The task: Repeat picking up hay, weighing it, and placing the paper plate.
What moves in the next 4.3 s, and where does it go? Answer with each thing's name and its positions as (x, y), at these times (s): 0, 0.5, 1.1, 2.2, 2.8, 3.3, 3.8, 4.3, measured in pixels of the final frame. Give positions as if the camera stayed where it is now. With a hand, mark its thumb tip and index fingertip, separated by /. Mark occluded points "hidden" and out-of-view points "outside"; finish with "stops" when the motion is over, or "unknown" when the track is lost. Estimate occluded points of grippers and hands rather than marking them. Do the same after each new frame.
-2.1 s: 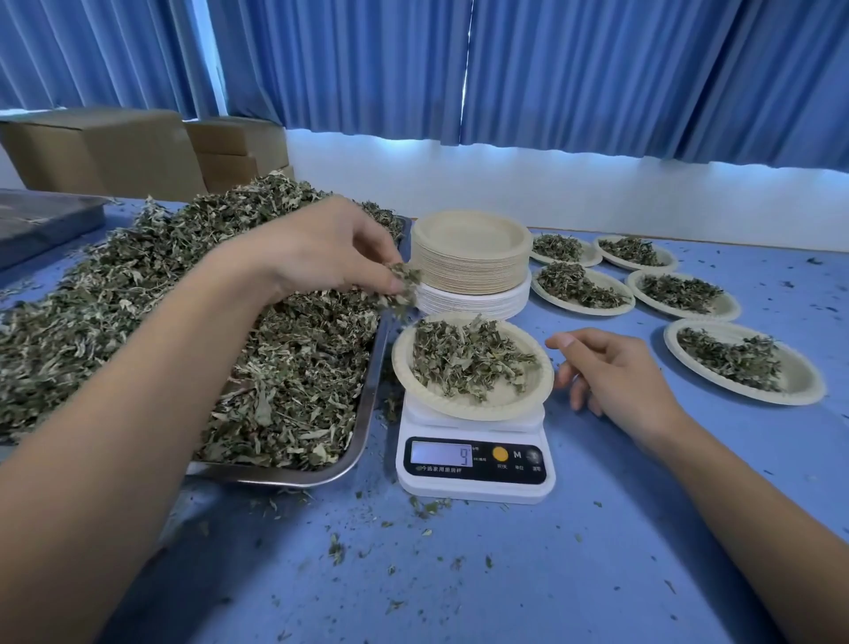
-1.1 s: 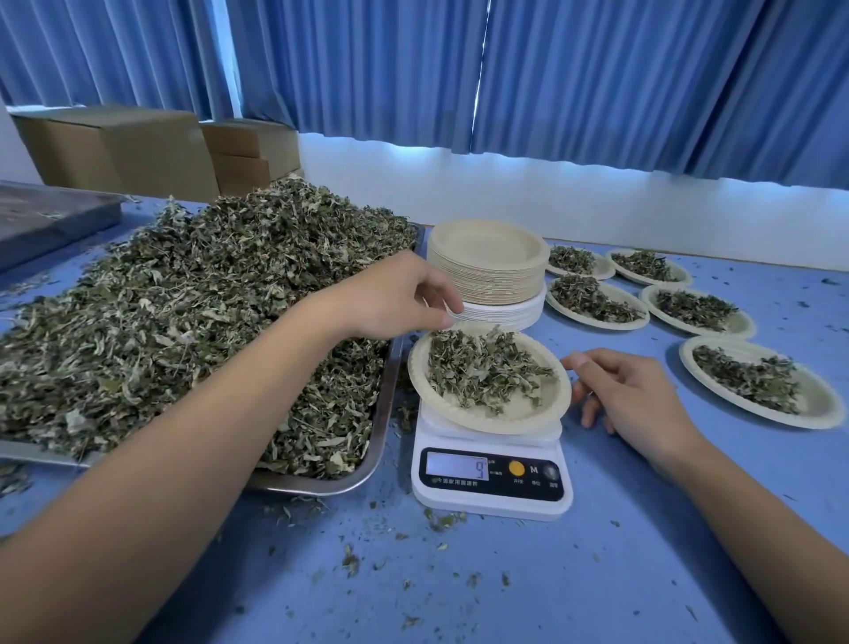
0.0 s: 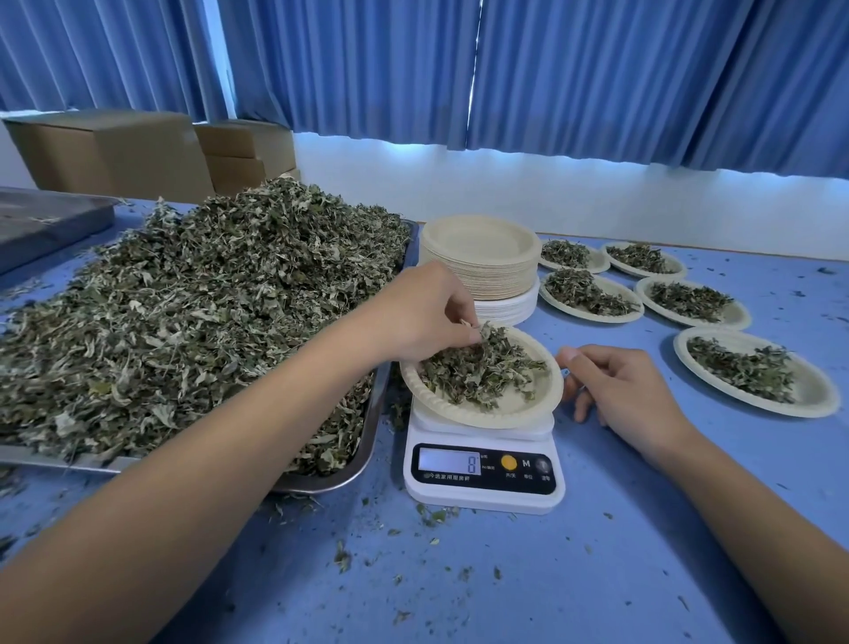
beige paper plate: (482, 374) (482, 374) (482, 374) (482, 374) (482, 374) (485, 374) (617, 361) (630, 363)
left hand: (480, 332)/(474, 332) (446, 310)/(444, 303) (440, 341)/(441, 338) (351, 305)/(358, 308) (374, 295)/(378, 298) (439, 327)/(427, 333) (544, 344)/(529, 342) (556, 351)/(549, 352)
right hand: (563, 346)/(554, 375) (564, 345)/(553, 373) (566, 346)/(554, 374) (563, 346)/(559, 385) (562, 347)/(562, 390) (559, 349)/(549, 360) (645, 332)/(648, 345) (637, 334)/(646, 339)

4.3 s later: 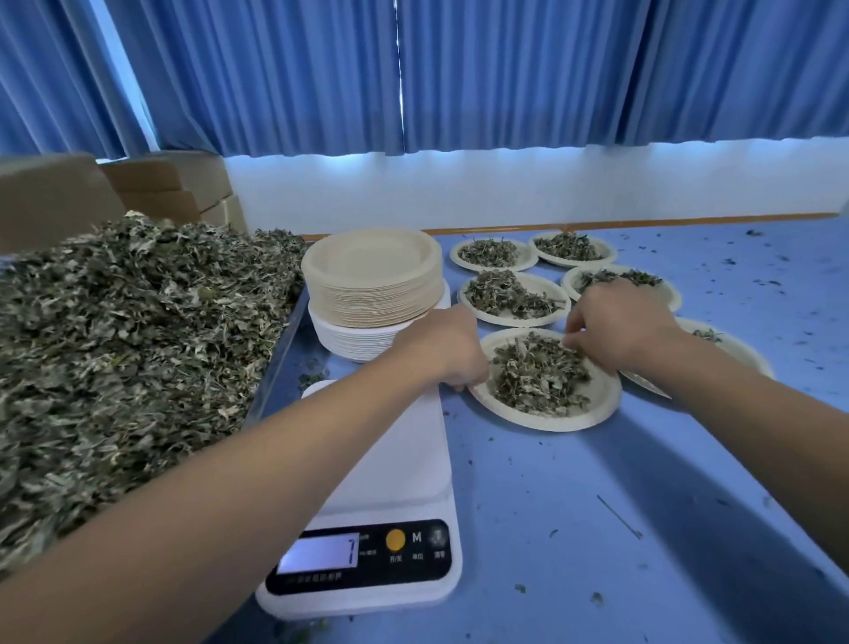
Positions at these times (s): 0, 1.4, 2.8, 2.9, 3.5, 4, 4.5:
beige paper plate: (371, 258) (365, 253) (364, 412) stops
left hand: (471, 371)/(463, 374) (355, 278)/(359, 286) (244, 395)/(247, 360) (248, 404)/(251, 361) (238, 403)/(262, 366) (211, 354)/(190, 357) (208, 330)/(175, 339)
right hand: (560, 336)/(571, 340) (364, 277)/(379, 285) (516, 399)/(433, 386) (512, 406)/(454, 411) (525, 430)/(482, 456) (522, 430)/(478, 456) (520, 430)/(473, 453)

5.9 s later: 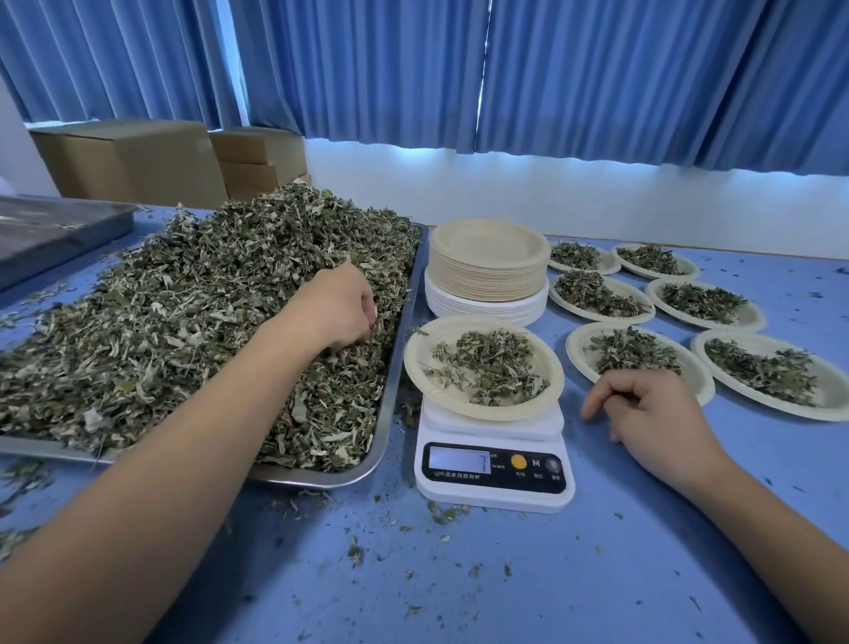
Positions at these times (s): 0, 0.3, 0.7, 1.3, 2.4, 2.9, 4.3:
beige paper plate: (483, 367) (483, 367) (483, 367) (513, 376) (816, 259) (760, 279) (752, 274)
handful of hay: (488, 365) (488, 365) (488, 365) (517, 372) (814, 258) (760, 277) (752, 272)
left hand: (365, 333)/(373, 327) (371, 330)/(376, 322) (417, 312)/(417, 317) (472, 342)/(470, 327) (731, 260)/(735, 257) (711, 228)/(714, 224) (477, 268)/(491, 272)
right hand: (615, 408)/(581, 416) (614, 406)/(581, 417) (585, 361)/(579, 349) (568, 369)/(585, 350) outside (802, 286)/(802, 292) (503, 261)/(505, 276)

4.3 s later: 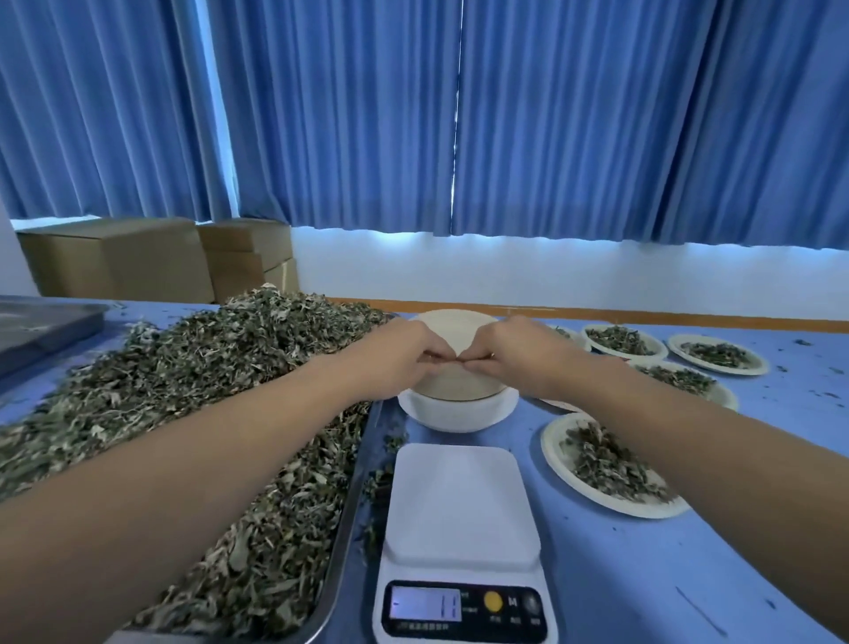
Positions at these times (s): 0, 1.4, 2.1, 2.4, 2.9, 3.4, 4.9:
beige paper plate: (456, 332) (461, 314) (451, 480) stops
handful of hay: hidden hidden hidden hidden (328, 400) (396, 387) (446, 474)
left hand: (442, 368)/(457, 371) (450, 325)/(447, 318) (322, 476)/(336, 421) (305, 436)/(326, 417) (326, 408)/(337, 392) (419, 371)/(410, 357) (468, 450)/(472, 434)
right hand: (468, 360)/(471, 373) (499, 330)/(482, 316) (591, 483)/(536, 475) (600, 501)/(562, 511) (616, 498)/(574, 495) (610, 501)/(570, 504) (608, 499)/(573, 512)

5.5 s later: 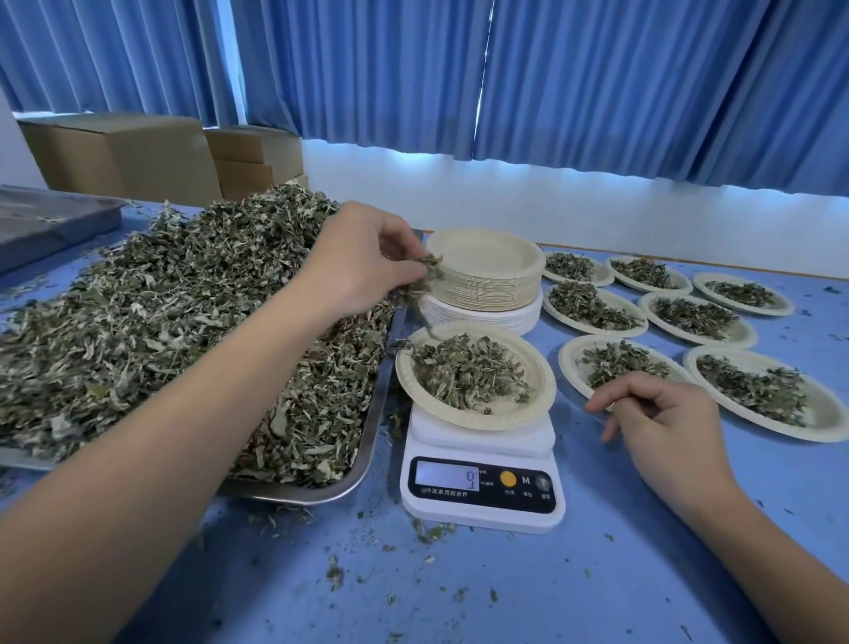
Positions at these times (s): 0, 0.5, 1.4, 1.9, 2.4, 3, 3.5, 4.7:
beige paper plate: (475, 376) (474, 376) (502, 375) (734, 350) outside (802, 344) stops
beige paper plate: (486, 254) (486, 254) (486, 254) (486, 254) (486, 254) (486, 254) (486, 254) (494, 234)
handful of hay: (468, 370) (468, 370) (499, 370) (735, 347) outside (802, 342) stops
left hand: (423, 272)/(424, 262) (408, 354)/(413, 336) (459, 331)/(415, 343) (681, 337)/(654, 326) (787, 311)/(809, 318) (771, 306)/(772, 302) (587, 233)/(607, 231) (463, 237)/(486, 222)
right hand: (622, 407)/(590, 410) (622, 409)/(590, 409) (554, 364)/(562, 389) (802, 347)/(794, 365) outside outside (604, 238)/(599, 245) (523, 251)/(511, 236)

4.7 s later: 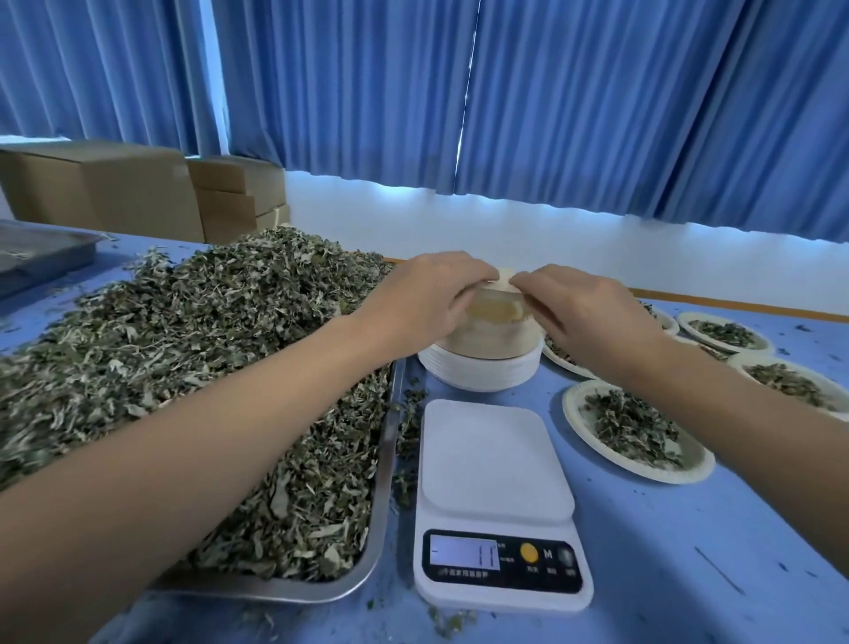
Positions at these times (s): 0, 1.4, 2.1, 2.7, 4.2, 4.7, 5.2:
beige paper plate: (496, 280) (490, 425) (490, 425) (490, 425) (634, 397) outside outside
handful of hay: hidden (353, 349) (482, 421) (482, 421) (638, 394) outside outside
left hand: (469, 287)/(492, 271) (337, 362)/(354, 349) (456, 387)/(462, 353) (348, 421)/(354, 399) (558, 362)/(543, 356) (773, 386)/(777, 381) (845, 430)/(835, 416)
right hand: (531, 301)/(517, 285) (611, 442)/(593, 421) (609, 444)/(592, 423) (607, 441)/(592, 425) (703, 418)/(700, 420) outside outside

